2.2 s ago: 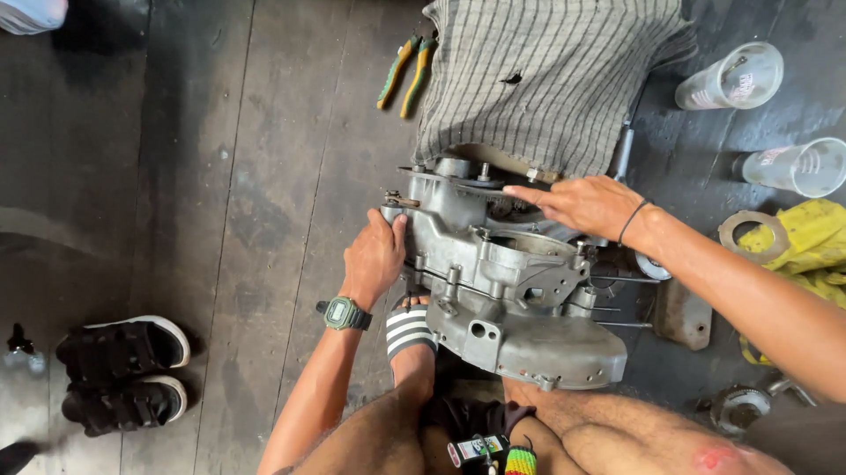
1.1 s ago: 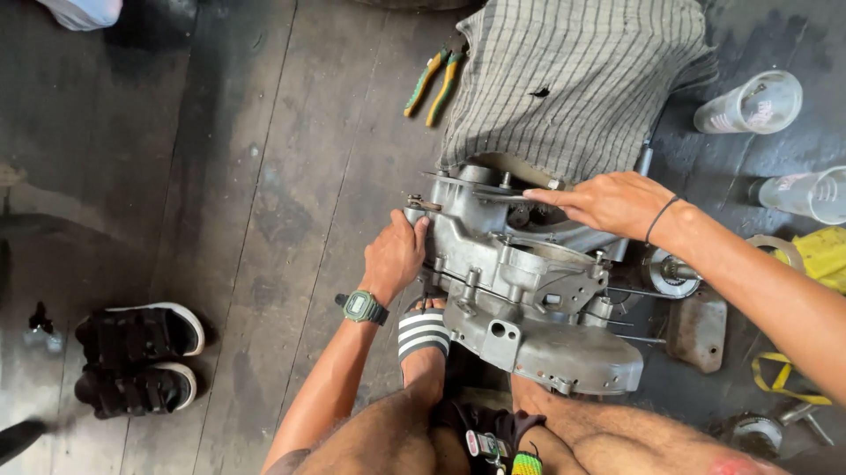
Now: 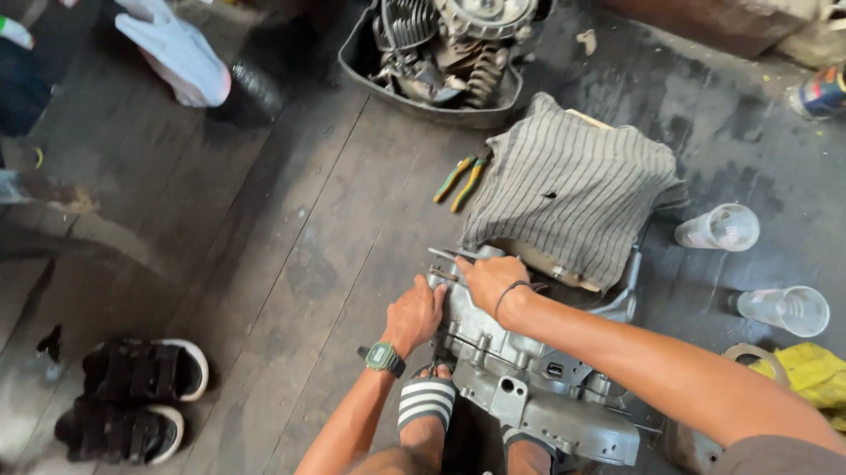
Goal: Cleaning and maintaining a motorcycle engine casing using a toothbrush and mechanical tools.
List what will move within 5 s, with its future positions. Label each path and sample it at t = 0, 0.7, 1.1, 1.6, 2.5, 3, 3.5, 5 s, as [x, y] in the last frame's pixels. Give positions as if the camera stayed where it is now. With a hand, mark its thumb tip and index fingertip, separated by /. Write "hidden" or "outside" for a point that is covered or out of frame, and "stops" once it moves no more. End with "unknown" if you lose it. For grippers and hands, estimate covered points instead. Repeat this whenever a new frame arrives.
wire brush with red handle: [456, 263] [476, 261] [485, 267] [490, 266] [475, 264] [475, 270] [463, 265] [583, 286]
right hand: [482, 279]/[461, 265] [501, 281]/[483, 263] [514, 293]/[490, 271] [521, 292]/[499, 270] [507, 292]/[486, 267] [501, 293]/[483, 268] [491, 296]/[475, 268] [618, 319]/[612, 294]

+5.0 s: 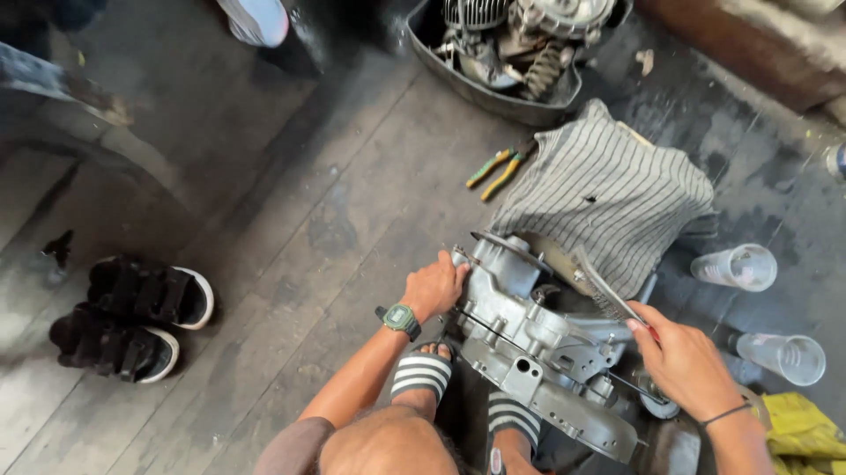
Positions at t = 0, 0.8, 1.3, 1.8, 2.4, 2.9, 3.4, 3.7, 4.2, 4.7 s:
silver engine casing: [539, 340] [542, 335] [546, 351] [546, 351] [544, 358] [540, 357] [522, 354] stops
wire brush with red handle: [608, 293] [624, 291] [637, 310] [641, 321] [624, 324] [603, 334] [587, 311] [507, 292] [487, 297] [477, 304]
left hand: [464, 267]/[443, 271] [469, 269]/[448, 273] [471, 277]/[451, 280] [478, 283]/[457, 280] [479, 288]/[464, 280] [486, 337]/[483, 319] [483, 414]/[514, 390] [476, 418]/[506, 395] stops
right hand: [635, 328]/[632, 307] [621, 334]/[627, 315] [630, 354]/[632, 330] [638, 358]/[638, 339] [632, 360]/[626, 337] [620, 370]/[613, 343] [624, 339]/[599, 313] [537, 295]/[522, 280] [502, 295]/[510, 294] [498, 292]/[507, 286]

